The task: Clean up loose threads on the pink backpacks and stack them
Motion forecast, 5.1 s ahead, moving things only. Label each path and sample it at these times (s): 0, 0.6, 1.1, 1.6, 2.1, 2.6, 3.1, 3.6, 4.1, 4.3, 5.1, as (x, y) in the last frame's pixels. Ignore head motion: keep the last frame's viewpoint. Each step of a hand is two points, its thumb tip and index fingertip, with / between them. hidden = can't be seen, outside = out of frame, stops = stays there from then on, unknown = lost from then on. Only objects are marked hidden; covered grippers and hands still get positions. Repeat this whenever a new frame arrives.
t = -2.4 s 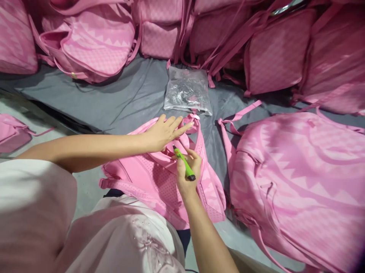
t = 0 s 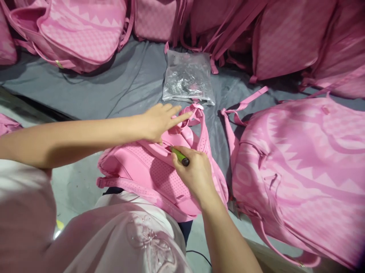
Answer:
pink backpack: (163, 168) (168, 175) (169, 168) (167, 164) (165, 164) (164, 167) (167, 159) (167, 161) (162, 195) (150, 236) (132, 265)
green pen-shaped thread tool: (180, 155) (165, 157) (165, 152) (162, 151) (162, 150) (165, 150) (200, 129) (221, 117) (219, 118) (207, 163) (201, 203)
black and pink tag: hidden hidden hidden hidden hidden hidden hidden (197, 105) (207, 101) (196, 121) (175, 171)
left hand: (162, 141)/(189, 112) (153, 144)/(175, 108) (148, 137)/(175, 110) (149, 136)/(174, 110) (148, 134)/(173, 111) (146, 129)/(173, 110) (148, 136)/(173, 111) (151, 133)/(173, 110) (174, 116)/(178, 103) (197, 126)/(189, 120) (156, 164)/(165, 173)
right hand: (172, 153)/(168, 149) (159, 154)/(155, 148) (157, 149)/(155, 142) (155, 147)/(152, 139) (155, 147)/(151, 139) (164, 148)/(158, 140) (196, 108)/(198, 102) (202, 110)/(200, 111) (224, 112)/(214, 104) (213, 147)/(199, 133) (204, 183)/(185, 176)

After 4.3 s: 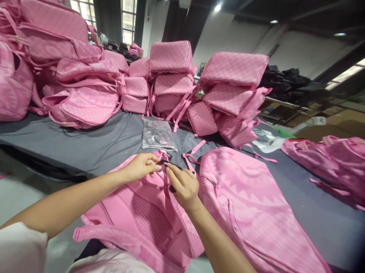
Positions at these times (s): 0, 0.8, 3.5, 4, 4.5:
pink backpack: (143, 216) (137, 223) outside (260, 23) (237, 60)
pink backpack: (251, 209) (251, 209) (251, 209) (251, 209) (232, 210)
green pen-shaped thread tool: (172, 187) (171, 214) (264, 95) (276, 165) (253, 190)
black and pink tag: (163, 162) (154, 192) hidden hidden hidden
left hand: (163, 165)/(160, 162) (142, 189)/(148, 193) outside unknown
right hand: (173, 177)/(165, 169) (171, 199)/(160, 196) (250, 92)/(241, 86) (265, 161)/(262, 159) (304, 238)/(301, 248)

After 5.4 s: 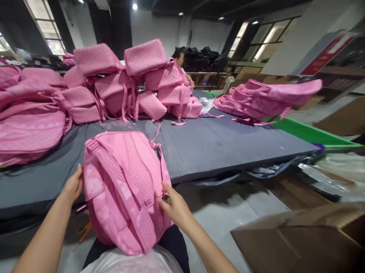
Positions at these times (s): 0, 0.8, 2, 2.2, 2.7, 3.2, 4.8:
pink backpack: (127, 190) (114, 190) (119, 183) (118, 182) (111, 178) (111, 178) (122, 201)
green pen-shaped thread tool: (166, 199) (159, 176) (177, 168) (155, 164) (148, 159) (146, 158) (130, 184)
left hand: (84, 161)/(92, 163) (140, 167)/(138, 163) (132, 166)/(127, 159) (132, 166)/(131, 163) (133, 164)/(133, 164) (133, 164)/(133, 165) (120, 187)/(121, 181)
right hand: (157, 199)/(158, 182) (151, 176)/(158, 177) (165, 162)/(167, 158) (156, 153)/(151, 159) (139, 157)/(141, 160) (138, 158)/(140, 160) (121, 181)/(117, 172)

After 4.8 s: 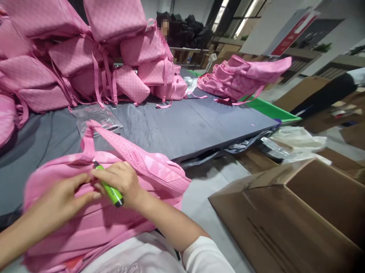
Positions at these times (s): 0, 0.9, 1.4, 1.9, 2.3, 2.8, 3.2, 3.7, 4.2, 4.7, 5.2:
pink backpack: (103, 205) (119, 188) (120, 187) (118, 187) (118, 184) (117, 184) (117, 184) (117, 184) (119, 186) (124, 184) (123, 183)
green pen-shaped thread tool: (108, 185) (120, 177) (117, 171) (119, 171) (118, 171) (115, 171) (118, 171) (115, 173) (115, 175) (105, 178) (104, 181)
left hand: (96, 191)/(99, 181) (108, 174)/(110, 146) (109, 166)/(112, 144) (112, 164)/(113, 142) (111, 164)/(112, 142) (109, 163)/(113, 142) (108, 163)/(113, 143) (108, 163)/(113, 143) (97, 178)/(100, 145) (90, 177)/(101, 148) (85, 175)/(103, 149)
right hand: (96, 184)/(90, 174) (112, 178)/(111, 166) (112, 175)/(109, 171) (113, 173)/(111, 171) (110, 174)/(108, 172) (108, 174)/(106, 172) (110, 174)/(109, 171) (108, 174)/(107, 172) (107, 176)/(106, 174) (98, 180)/(95, 177) (96, 183)/(91, 181)

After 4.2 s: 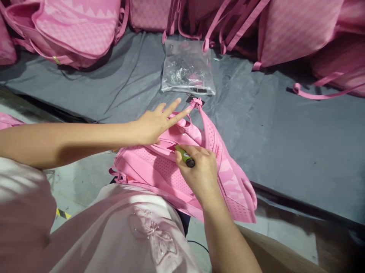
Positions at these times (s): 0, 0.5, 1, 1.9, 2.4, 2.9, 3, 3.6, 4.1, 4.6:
pink backpack: (182, 171) (185, 170) (186, 169) (189, 166) (187, 165) (185, 165) (185, 165) (181, 168) (178, 156) (180, 157)
green pen-shaped thread tool: (185, 156) (172, 152) (171, 155) (166, 148) (167, 149) (163, 147) (167, 147) (163, 145) (212, 100) (227, 94)
black and pink tag: (194, 100) (194, 100) (194, 100) (194, 100) (194, 100) (194, 100) (194, 100) (194, 100) (194, 100) (212, 92)
left hand: (161, 142)/(190, 108) (156, 136)/(185, 112) (152, 131)/(186, 114) (154, 132)/(181, 108) (155, 131)/(182, 108) (155, 131)/(180, 110) (155, 130)/(181, 109) (152, 128)/(179, 110) (145, 127)/(178, 111) (148, 125)/(181, 109)
right hand: (176, 152)/(174, 147) (165, 149)/(162, 142) (164, 153)/(159, 146) (159, 146)/(155, 138) (159, 145)/(156, 137) (158, 145)/(154, 137) (158, 145)/(155, 137) (156, 144)/(152, 137) (207, 100)/(206, 98) (213, 98)/(212, 100)

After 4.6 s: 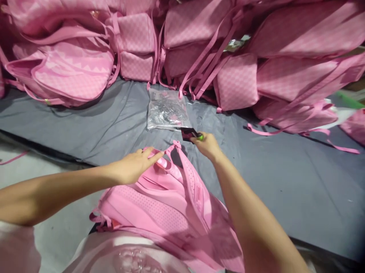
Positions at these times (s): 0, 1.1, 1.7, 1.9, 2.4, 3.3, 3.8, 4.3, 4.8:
pink backpack: (167, 203) (163, 217) (157, 217) (158, 218) (158, 220) (157, 215) (156, 219) (153, 215) (156, 212)
green pen-shaped thread tool: (200, 137) (220, 143) (184, 197) (170, 196) (160, 193) (137, 175) (134, 179) (134, 182) (134, 177)
black and pink tag: (189, 134) (203, 141) (160, 183) (150, 185) (149, 187) hidden hidden hidden hidden
left hand: (135, 167)/(164, 153) (137, 169)/(164, 155) (136, 168)/(162, 154) (137, 168)/(162, 155) (137, 180)/(143, 155) (126, 187)/(128, 162) stops
right hand: (190, 139)/(190, 141) (203, 141)/(204, 143) (169, 186)/(165, 187) (164, 186)/(156, 187) (163, 191)/(152, 187) (128, 177)/(133, 175) (123, 182)/(132, 179) (129, 188)/(131, 179) (125, 180)/(131, 173)

